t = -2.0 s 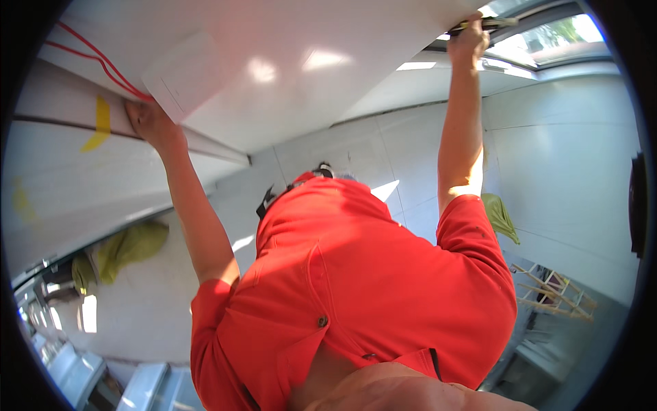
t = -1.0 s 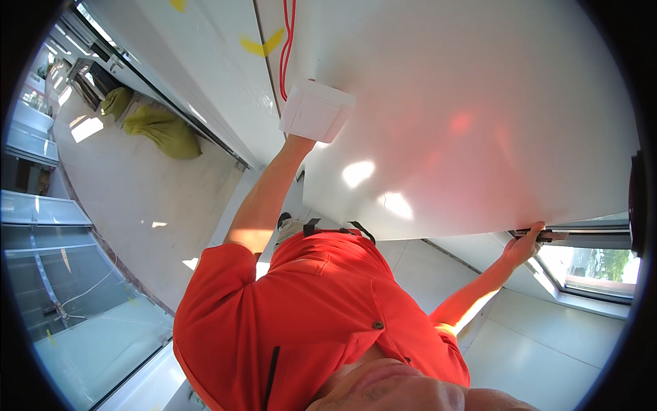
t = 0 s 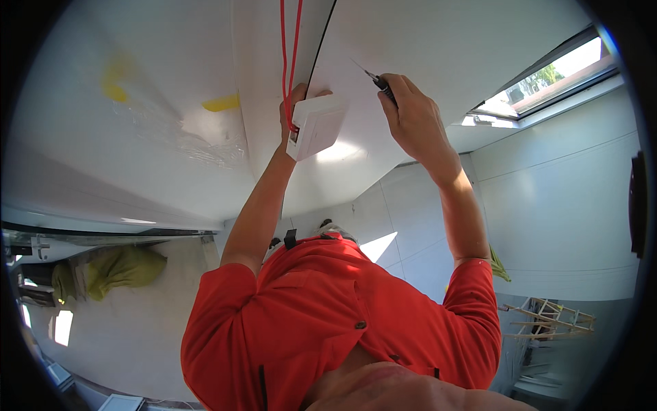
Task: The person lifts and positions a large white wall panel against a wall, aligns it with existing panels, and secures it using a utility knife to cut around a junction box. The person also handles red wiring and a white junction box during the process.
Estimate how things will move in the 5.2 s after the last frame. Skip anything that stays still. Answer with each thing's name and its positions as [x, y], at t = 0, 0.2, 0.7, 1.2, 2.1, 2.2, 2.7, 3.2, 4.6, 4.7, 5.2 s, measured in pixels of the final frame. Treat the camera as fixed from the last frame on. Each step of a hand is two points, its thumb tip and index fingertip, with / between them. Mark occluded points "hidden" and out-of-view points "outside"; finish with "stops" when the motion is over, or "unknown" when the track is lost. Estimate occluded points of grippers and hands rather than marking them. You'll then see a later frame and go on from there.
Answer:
large white wall panel: [431, 46] [427, 54] [418, 62] [411, 66] [411, 75] [413, 78] [423, 82] [421, 84] [422, 84] [423, 82] [422, 90]
black utility knife: [381, 83] [346, 84] [338, 82] [333, 78] [333, 78] [328, 76] [326, 76] [337, 73] [334, 78] stops
left hand: [319, 93]/[315, 105] [318, 92]/[316, 102] [335, 100]/[334, 91] [329, 96]/[330, 88] [325, 90]/[329, 89] [325, 92]/[329, 92] [321, 91]/[326, 87] [331, 88]/[328, 88] [326, 90]/[331, 86] [319, 89]/[325, 86] [325, 94]/[331, 90]
right hand: [384, 93]/[387, 83] [369, 95]/[363, 82] [366, 93]/[357, 82] [361, 92]/[354, 80] [355, 95]/[351, 84] [353, 98]/[350, 87] [352, 93]/[345, 80] [366, 90]/[353, 72] [362, 92]/[349, 77] [362, 91]/[349, 77] [354, 96]/[347, 85]

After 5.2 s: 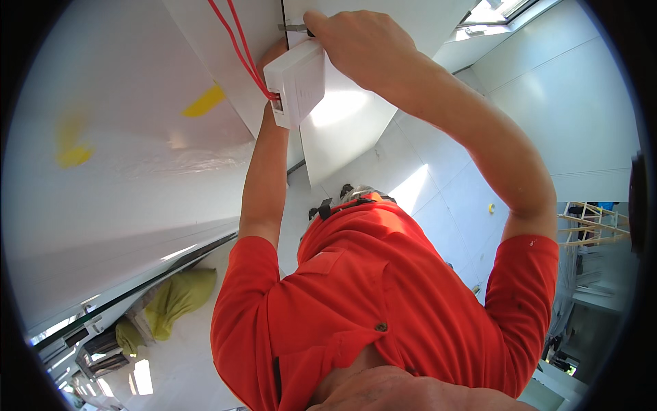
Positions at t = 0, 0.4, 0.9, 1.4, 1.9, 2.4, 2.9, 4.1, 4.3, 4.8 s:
large white wall panel: [411, 12] [414, 19] [416, 9] [409, 23] [412, 3] outside outside [383, 9] [381, 10] outside
black utility knife: [305, 29] [299, 28] [307, 22] [282, 23] [349, 14] [345, 21] [330, 36] [295, 42] [295, 41] [295, 50]
left hand: [307, 50]/[312, 44] [295, 49]/[303, 44] [293, 44]/[302, 43] [307, 43]/[296, 42] [286, 28]/[289, 44] [274, 27]/[282, 29] [273, 36]/[278, 32] [306, 47]/[299, 53] [305, 46]/[301, 54] [288, 38]/[290, 43]
right hand: [341, 39]/[328, 31] [327, 33]/[318, 25] [334, 29]/[324, 21] [318, 34]/[315, 24] [346, 21]/[342, 12] [335, 26]/[329, 15] [321, 43]/[316, 36] [288, 60]/[291, 60] [288, 59]/[293, 61] [284, 65]/[292, 59]

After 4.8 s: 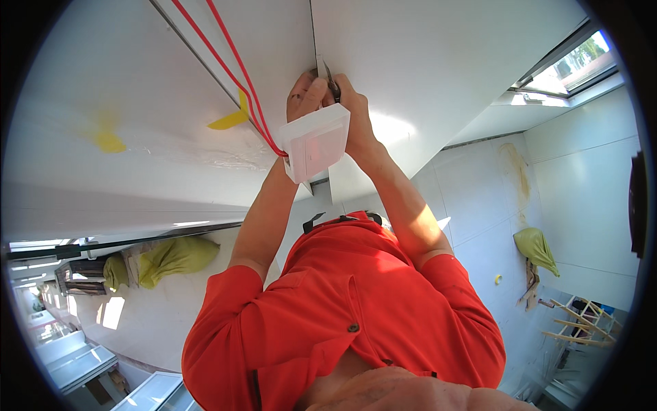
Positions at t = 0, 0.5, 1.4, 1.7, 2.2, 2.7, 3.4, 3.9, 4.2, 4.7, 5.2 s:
large white wall panel: [431, 51] [431, 51] [434, 34] [434, 34] [434, 34] hidden outside outside [513, 118] stops
black utility knife: [333, 85] [346, 90] [400, 109] [465, 161] [504, 145] [511, 99] [501, 89] [505, 90] [548, 66] hidden hidden
white square switch box: [315, 142] [315, 142] [315, 142] [315, 142] [331, 119] [303, 114] [297, 100] [307, 93] [308, 86] [328, 81] [326, 82]
pair of red wires: [238, 77] [238, 77] [238, 77] [238, 77] outside hidden hidden hidden hidden outside outside
left hand: [325, 75]/[328, 79] [313, 64]/[324, 59] [296, 129]/[302, 128] [292, 248]/[287, 245] [282, 88]/[258, 64] [256, 53]/[260, 47] [247, 60]/[254, 57] [260, 49]/[265, 53] [260, 54]/[255, 56] [273, 49]/[244, 21] [261, 59]/[243, 27]
right hand: [319, 97]/[328, 93] [341, 95]/[330, 100] [386, 110]/[381, 108] [474, 138]/[468, 137] [517, 125]/[511, 119] [519, 89]/[518, 82] [511, 73]/[502, 75] [516, 76]/[506, 74] [539, 47]/[536, 47] unknown

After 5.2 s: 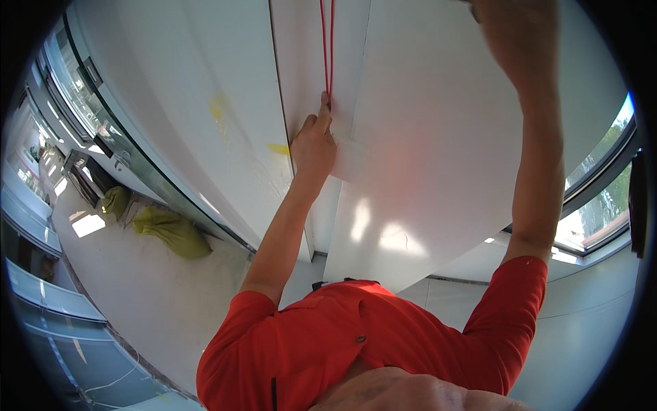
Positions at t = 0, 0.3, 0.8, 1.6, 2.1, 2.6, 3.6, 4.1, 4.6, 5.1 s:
large white wall panel: [452, 103] [452, 103] [452, 103] [452, 103] [452, 103] [452, 103] [458, 154] [467, 261] stops
black utility knife: [474, 10] [517, 267] [422, 312] [354, 354] [363, 348] hidden hidden hidden hidden hidden
white square switch box: [349, 161] [346, 161] [319, 163] [328, 154] hidden hidden [355, 176] [334, 161] [350, 167] [361, 168]
pair of red wires: [327, 46] [327, 77] [301, 63] [315, 75] hidden hidden [342, 74] [333, 76] [345, 115] [390, 126]
left hand: [318, 126]/[318, 100] [322, 127]/[323, 104] [287, 122]/[280, 108] [303, 113]/[291, 103] [374, 153]/[366, 141] [358, 143]/[350, 133] [314, 139]/[316, 136] [300, 120]/[298, 117] [319, 128]/[310, 124] [317, 131]/[304, 126]
right hand: outside [529, 260]/[527, 260] [422, 310]/[421, 307] [362, 345]/[361, 343] [360, 348]/[358, 346] [371, 335]/[375, 332] [520, 214]/[512, 207] [530, 256]/[526, 269] [480, 282]/[475, 283] [426, 339]/[421, 343]

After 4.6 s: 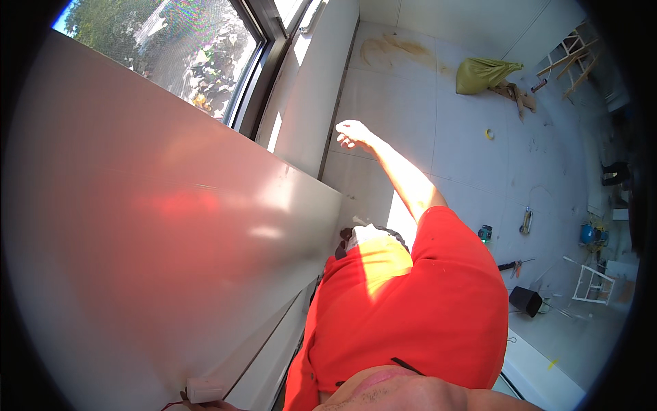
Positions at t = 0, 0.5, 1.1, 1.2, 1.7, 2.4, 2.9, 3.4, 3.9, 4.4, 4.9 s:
white square switch box: [205, 388] [205, 387] [226, 403] stops
pair of red wires: [170, 405] outside outside stops
white sealant tube with blue lettering: [310, 17] [310, 17] [310, 17] [310, 17] [324, 10] outside outside outside [313, 4] outside [316, 4]
left hand: [179, 378]/[176, 373] [182, 382]/[180, 380] [273, 318]/[266, 323] [309, 264]/[301, 274] [377, 131]/[373, 140] [448, 60]/[448, 70] [447, 42]/[448, 52] [462, 44]/[464, 53] [460, 52]/[464, 60] [467, 97]/[467, 101] [482, 103]/[486, 106]
right hand: [337, 127]/[338, 129] [399, 188]/[402, 194] [337, 45]/[329, 37] [327, 28]/[315, 19] [331, 20]/[321, 20] outside outside outside [319, 4]/[309, 3] [315, 5]/[305, 1] [328, 11]/[320, 8]

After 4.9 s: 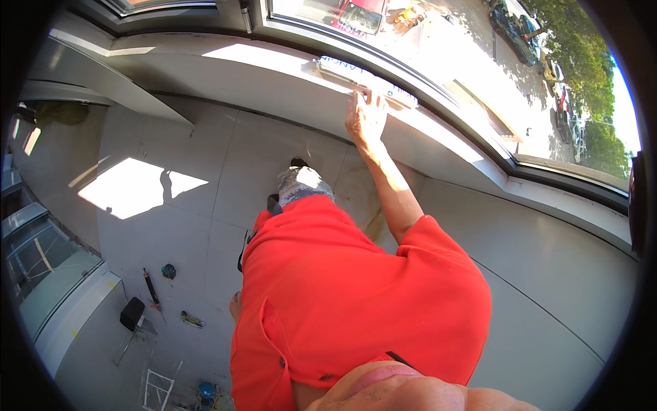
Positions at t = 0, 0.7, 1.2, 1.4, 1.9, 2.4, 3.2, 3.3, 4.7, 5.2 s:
large white wall panel: [92, 77] [92, 77] [92, 77] [92, 77] [92, 77] hidden hidden hidden [94, 23] [87, 19]
white sealant tube with blue lettering: [366, 83] [358, 92] [352, 86] [353, 88] [353, 88] [353, 88] hidden hidden hidden hidden
left hand: [239, 290]/[241, 295] [212, 251]/[208, 249] [196, 257]/[199, 252] [117, 266]/[115, 236] [67, 230]/[74, 229] unknown
right hand: [351, 102]/[357, 90] [359, 100]/[365, 87] [324, 74]/[325, 62] [216, 81]/[216, 75] [99, 63]/[101, 52] [73, 30]/[84, 25] [81, 38]/[91, 37] [77, 42]/[88, 41] [58, 51]/[78, 32] unknown

